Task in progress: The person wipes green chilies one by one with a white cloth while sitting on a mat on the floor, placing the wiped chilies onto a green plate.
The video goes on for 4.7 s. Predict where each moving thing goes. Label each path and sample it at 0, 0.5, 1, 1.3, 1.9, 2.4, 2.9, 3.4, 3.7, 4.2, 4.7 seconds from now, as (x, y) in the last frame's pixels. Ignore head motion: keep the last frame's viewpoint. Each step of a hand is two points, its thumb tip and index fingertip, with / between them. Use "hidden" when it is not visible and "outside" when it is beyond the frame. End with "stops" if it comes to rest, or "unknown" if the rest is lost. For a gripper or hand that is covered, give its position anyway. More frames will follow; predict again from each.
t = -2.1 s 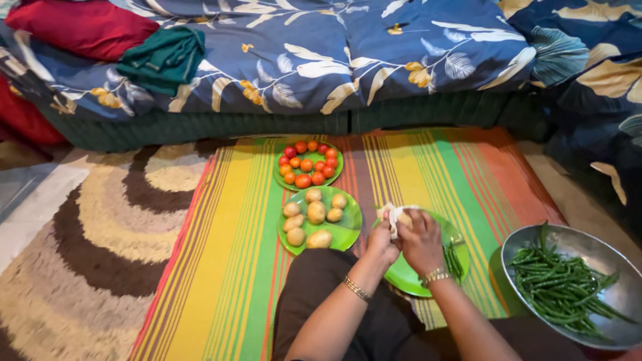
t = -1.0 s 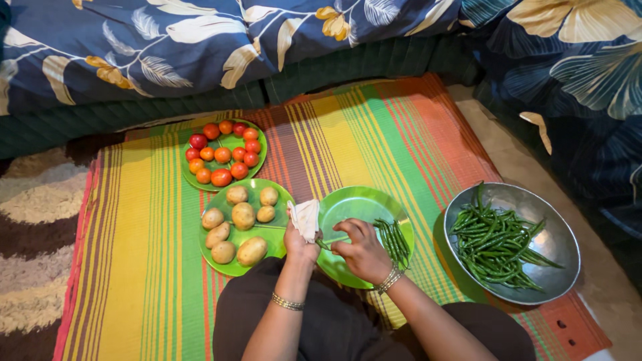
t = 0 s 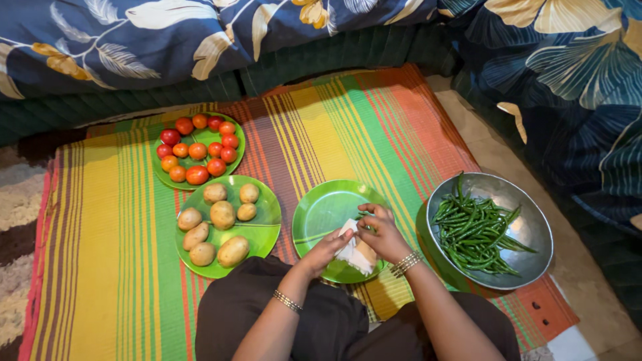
white cloth: (355, 249) (354, 242) (335, 233) (337, 236) (321, 221) (321, 221) (324, 221) (329, 224) (346, 216) (345, 217) (319, 231)
green chili: (343, 231) (364, 219) (349, 224) (349, 228) hidden hidden hidden hidden hidden hidden hidden
left hand: (348, 229)/(359, 231) (353, 229)/(360, 229) (327, 216)/(332, 213) (332, 218)/(338, 217) (308, 211)/(315, 209) (309, 212)/(316, 209) (311, 211)/(318, 206) (318, 215)/(321, 210) (346, 225)/(339, 218) (347, 232)/(350, 221) (343, 237)/(345, 234)
right hand: (357, 234)/(362, 229) (371, 219)/(372, 215) (371, 232)/(373, 229) (362, 235)/(364, 231) (375, 241)/(383, 240) (376, 246)/(380, 247) (415, 195)/(421, 196) (455, 209)/(455, 209) (444, 215)/(451, 206) (437, 217)/(450, 204) (462, 210)/(468, 213)

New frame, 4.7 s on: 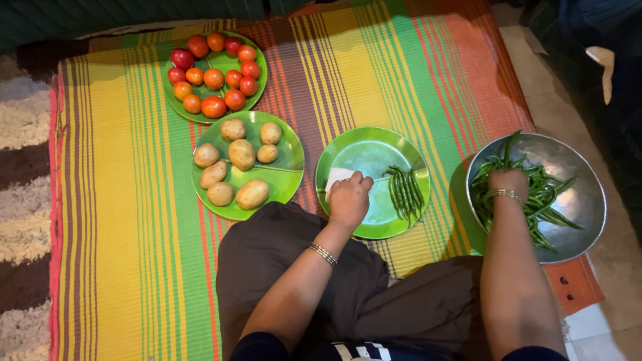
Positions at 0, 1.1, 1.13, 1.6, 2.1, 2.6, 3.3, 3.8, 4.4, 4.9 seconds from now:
white cloth: (339, 179) (382, 182) (382, 182) (377, 203) hidden hidden hidden hidden hidden (371, 189)
green chili: hidden hidden hidden (436, 161) (384, 180) (379, 191) (380, 191) (382, 195) (390, 187) (407, 152)
left hand: (365, 189)/(368, 187) (373, 189)/(374, 180) (374, 190)/(374, 182) (374, 200)/(369, 202) (374, 198)/(371, 196) (375, 203)/(367, 203) (369, 204)/(364, 206) (373, 204)/(367, 203) (373, 202)/(368, 203) (373, 192)/(369, 191)
right hand: (496, 171)/(502, 174) (518, 148)/(508, 142) (514, 149)/(508, 141) (417, 161)/(413, 162) (375, 181)/(370, 179) (369, 195)/(366, 193) (368, 195)/(367, 189) (373, 198)/(372, 195) (380, 189)/(378, 187) (428, 164)/(416, 155)

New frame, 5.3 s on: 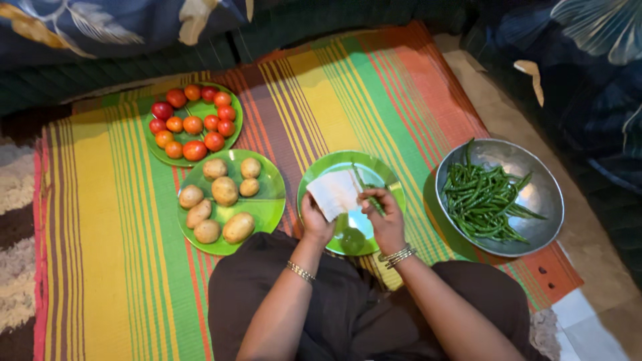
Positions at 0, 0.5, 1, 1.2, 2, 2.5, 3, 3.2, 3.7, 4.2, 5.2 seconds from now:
white cloth: (334, 193) (334, 200) (340, 194) (335, 200) (322, 211) (340, 208) (342, 208) (345, 224) (349, 235) (338, 220) (327, 212)
green chili: (365, 189) (349, 183) (320, 183) (310, 184) (324, 226) (321, 203) (318, 182) (347, 185) (370, 193) (400, 165) hidden
left hand: (310, 194)/(324, 184) (314, 192)/(328, 185) (316, 186)/(329, 189) (309, 184)/(319, 189) (285, 180)/(306, 181) (323, 189)/(333, 192) (317, 192)/(331, 194) (334, 192)/(343, 201) (357, 206)/(365, 212) (337, 195)/(342, 203) (307, 186)/(314, 193)
right hand: (366, 203)/(370, 195) (356, 196)/(360, 189) (342, 211)/(340, 198) (335, 219)/(334, 206) (328, 237)/(333, 236) (340, 221)/(341, 218) (344, 220)/(346, 214) (365, 198)/(360, 195) (380, 179)/(380, 181) (389, 173)/(387, 181) (367, 197)/(376, 203)

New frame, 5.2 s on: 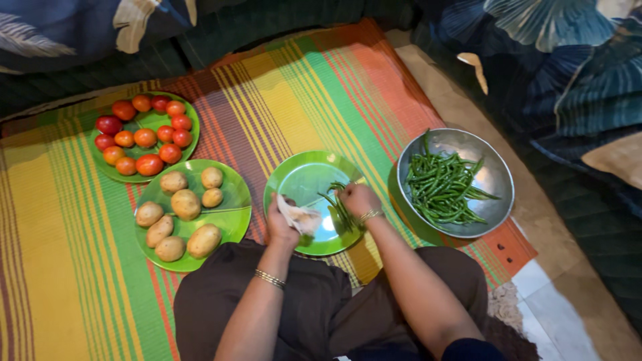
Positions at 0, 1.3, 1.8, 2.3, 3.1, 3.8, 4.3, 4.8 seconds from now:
white cloth: (299, 216) (262, 189) (279, 198) (290, 199) (289, 212) (247, 206) (258, 207) (262, 208)
green chili: hidden hidden (397, 133) (290, 193) (271, 198) (283, 240) (321, 219) (321, 219)
left hand: (275, 192)/(283, 198) (238, 203)/(249, 184) (270, 209)/(277, 186) (256, 210)/(289, 207) (271, 208)/(288, 201) (230, 207)/(245, 198) (238, 206)/(253, 194) (240, 208)/(256, 196)
right hand: (336, 196)/(345, 200) (408, 156)/(408, 156) (403, 152)/(404, 147) (302, 218)/(299, 218) (292, 238)/(294, 236) (309, 259)/(312, 258) (347, 211)/(342, 215) (349, 235)/(355, 238)

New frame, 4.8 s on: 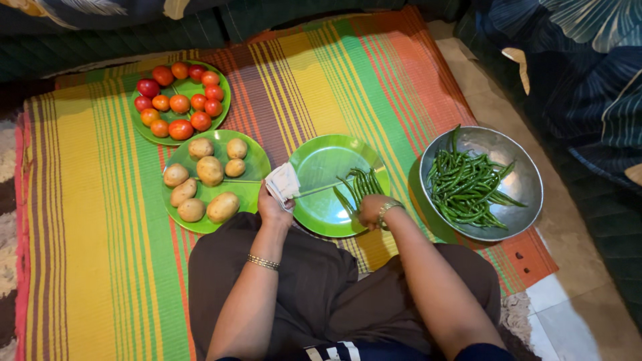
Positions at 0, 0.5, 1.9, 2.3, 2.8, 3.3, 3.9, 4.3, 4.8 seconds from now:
white cloth: (283, 183) (284, 186) (337, 198) (337, 199) (306, 195) (291, 191) stops
left hand: (263, 180)/(279, 170) (263, 181)/(280, 173) (320, 190)/(336, 186) (320, 189)/(336, 185) (296, 185)/(308, 180) (275, 181)/(291, 173) (275, 183)/(293, 177) (276, 183)/(293, 177) (270, 182)/(288, 175)
right hand: (364, 223)/(369, 226) (350, 221)/(364, 229) (375, 181)/(379, 180) (367, 190)/(371, 183) (345, 193)/(347, 188) (338, 192)/(335, 188) (337, 195)/(339, 191) (340, 198)/(338, 191) (351, 176)/(351, 169)

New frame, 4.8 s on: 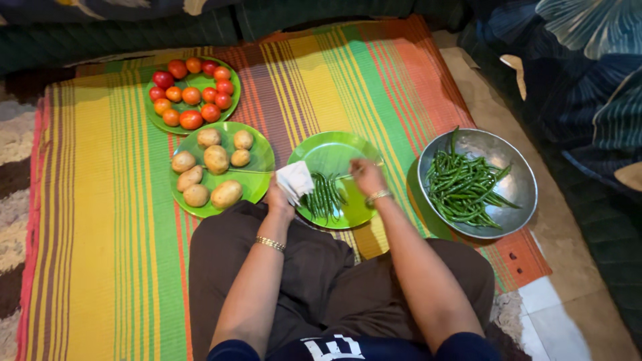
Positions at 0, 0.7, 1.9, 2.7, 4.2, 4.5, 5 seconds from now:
white cloth: (295, 182) (290, 160) (309, 175) (321, 171) (299, 177) (279, 174) (291, 168)
green chili: hidden hidden hidden (323, 159) hidden hidden (318, 176)
left hand: (275, 173)/(292, 167) (275, 165)/(284, 148) (296, 168)/(303, 167) (293, 161)/(316, 157) (287, 165)/(294, 159) (265, 162)/(278, 164) (270, 156)/(285, 155)
right hand: (352, 169)/(352, 163) (468, 137)/(468, 133) (457, 118)/(455, 124) (346, 171)/(348, 174) (318, 203)/(321, 198) (315, 213)/(319, 212) (331, 195)/(333, 199)

